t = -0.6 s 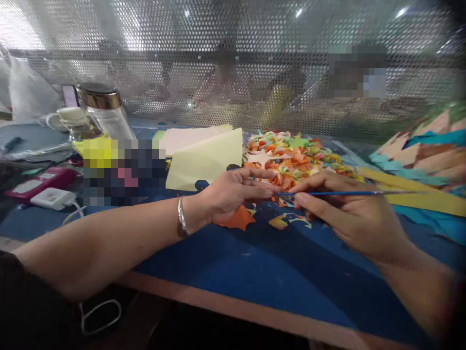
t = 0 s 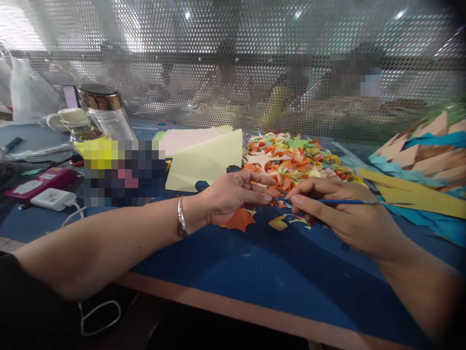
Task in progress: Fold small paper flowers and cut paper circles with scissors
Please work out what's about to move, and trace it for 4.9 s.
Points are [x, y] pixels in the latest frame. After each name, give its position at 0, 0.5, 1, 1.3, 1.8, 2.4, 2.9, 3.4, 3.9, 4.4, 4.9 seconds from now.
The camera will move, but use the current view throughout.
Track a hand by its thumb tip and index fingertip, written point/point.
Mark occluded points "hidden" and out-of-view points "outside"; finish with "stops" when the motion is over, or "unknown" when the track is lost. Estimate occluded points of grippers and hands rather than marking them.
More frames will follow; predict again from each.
thin blue paintbrush: [344, 202] [342, 204] [343, 204] [344, 204] [364, 189] [347, 187] [359, 189] [359, 189] [352, 192] [355, 201] [350, 211]
left hand: [274, 200]/[274, 185] [274, 204]/[270, 186] [274, 200]/[266, 179] [275, 203]/[268, 181] [260, 183]/[253, 173] [270, 200]/[265, 184] [268, 194]/[264, 179] [268, 194]/[266, 180] [280, 202]/[270, 183] [279, 197]/[269, 177] [287, 195]/[272, 174]
right hand: [290, 197]/[291, 207] [289, 200]/[290, 208] [288, 200]/[290, 208] [288, 201]/[291, 209] [311, 185]/[314, 196] [302, 187]/[323, 210] [310, 183]/[320, 209] [309, 183]/[323, 210] [304, 186]/[313, 212] [303, 192]/[306, 207] [298, 196]/[296, 206]

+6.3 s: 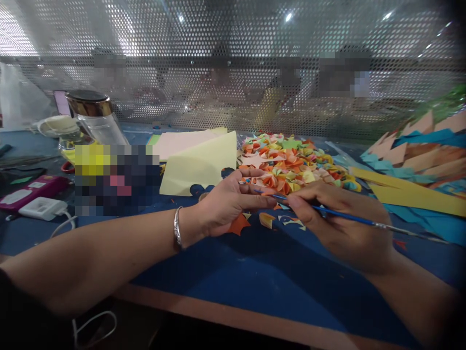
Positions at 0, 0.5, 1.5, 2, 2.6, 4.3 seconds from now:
thin blue paintbrush: [345, 216] [349, 205] [355, 199] [363, 194] [352, 196] [288, 241]
left hand: [279, 204]/[263, 175] [288, 215]/[278, 185] [286, 201]/[272, 195] [264, 183]/[269, 187] [259, 183]/[262, 187] [264, 195]/[260, 194]
right hand: [291, 200]/[289, 209] [295, 192]/[298, 211] [302, 186]/[307, 211] [306, 184]/[313, 207] [302, 188]/[306, 204] [280, 205]/[279, 206]

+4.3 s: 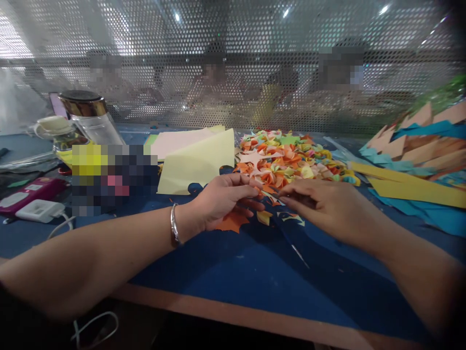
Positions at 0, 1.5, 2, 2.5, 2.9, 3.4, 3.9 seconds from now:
small orange paper flower: [261, 191] [271, 197] [272, 200] [271, 203] [271, 202] stops
left hand: [262, 192]/[258, 191] [276, 201]/[266, 198] [276, 204]/[268, 199] [277, 206]/[269, 201] [273, 215]/[268, 210] [268, 203]/[265, 198] [272, 198]/[263, 201]
right hand: [278, 201]/[277, 202] [271, 203]/[279, 210] [268, 210]/[280, 216] [268, 214]/[277, 219] [270, 216]/[280, 220] [274, 199]/[274, 204] [272, 203]/[270, 200]

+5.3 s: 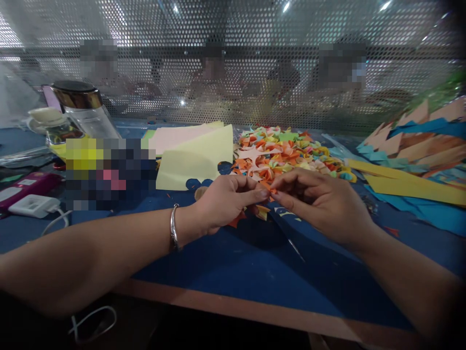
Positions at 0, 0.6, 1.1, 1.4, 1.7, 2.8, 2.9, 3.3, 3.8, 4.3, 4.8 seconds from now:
small orange paper flower: [270, 193] [266, 187] [254, 188] [256, 189] [260, 192] [266, 193] [266, 193] [266, 195] [269, 191] hidden hidden
small yellow paper flower: [261, 213] [261, 213] [261, 213] [261, 213] [267, 197] [271, 191] [272, 191] [274, 195] [278, 194] [268, 209] [263, 211]
left hand: [280, 196]/[264, 200] [266, 188]/[259, 186] [255, 189]/[251, 182] [255, 188]/[250, 188] [265, 195]/[258, 195] [279, 204]/[265, 191] [280, 205]/[264, 191] [277, 201]/[265, 195] [275, 196]/[263, 185] [269, 202]/[260, 197] [264, 203]/[262, 199]
right hand: [274, 194]/[273, 193] [272, 191]/[272, 190] [266, 205]/[271, 210] [266, 208]/[271, 214] [271, 196]/[277, 205] [274, 190]/[274, 196] [275, 193]/[272, 200] [275, 196]/[272, 201] [278, 194]/[274, 197] [270, 207]/[268, 211] [268, 213]/[264, 213]

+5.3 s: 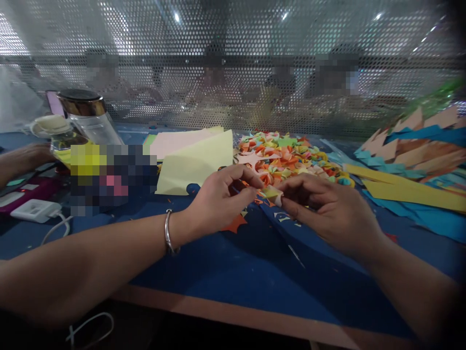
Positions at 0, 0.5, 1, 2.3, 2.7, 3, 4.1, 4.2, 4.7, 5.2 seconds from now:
left hand: [257, 192]/[258, 189] [263, 196]/[260, 193] [260, 197]/[259, 194] [257, 201]/[260, 195] [262, 202]/[261, 199] [262, 202]/[261, 199] [262, 203]/[260, 207] [264, 202]/[261, 206] [265, 209]/[265, 206] [267, 209]/[267, 204]
right hand: [273, 197]/[276, 200] [277, 197]/[276, 198] [279, 197]/[278, 198] [280, 199]/[276, 200] [278, 201]/[273, 201] [277, 201]/[273, 202] [272, 205]/[268, 206] [272, 204]/[267, 205] stops

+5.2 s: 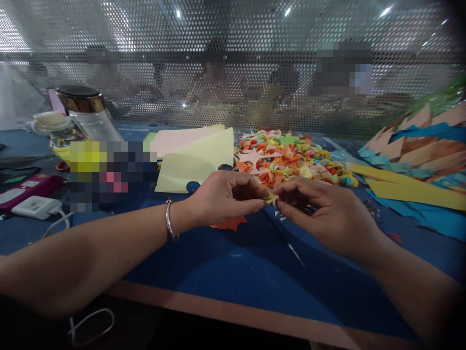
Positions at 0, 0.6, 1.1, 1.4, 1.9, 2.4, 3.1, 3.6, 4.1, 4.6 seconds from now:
left hand: [267, 208]/[267, 202] [268, 205]/[267, 202] [271, 207]/[264, 204] [261, 206]/[261, 207] [262, 207]/[259, 204] [262, 203]/[259, 202] [260, 202]/[259, 203] [254, 200]/[259, 205] [248, 202]/[255, 209] [245, 208]/[253, 211]
right hand: [275, 202]/[270, 202] [278, 201]/[273, 203] [278, 204]/[271, 205] [274, 205]/[269, 205] [274, 205]/[268, 207] [278, 200]/[270, 199] [274, 200]/[271, 200] [277, 200]/[269, 205] [276, 204]/[266, 207] [273, 207]/[263, 212]

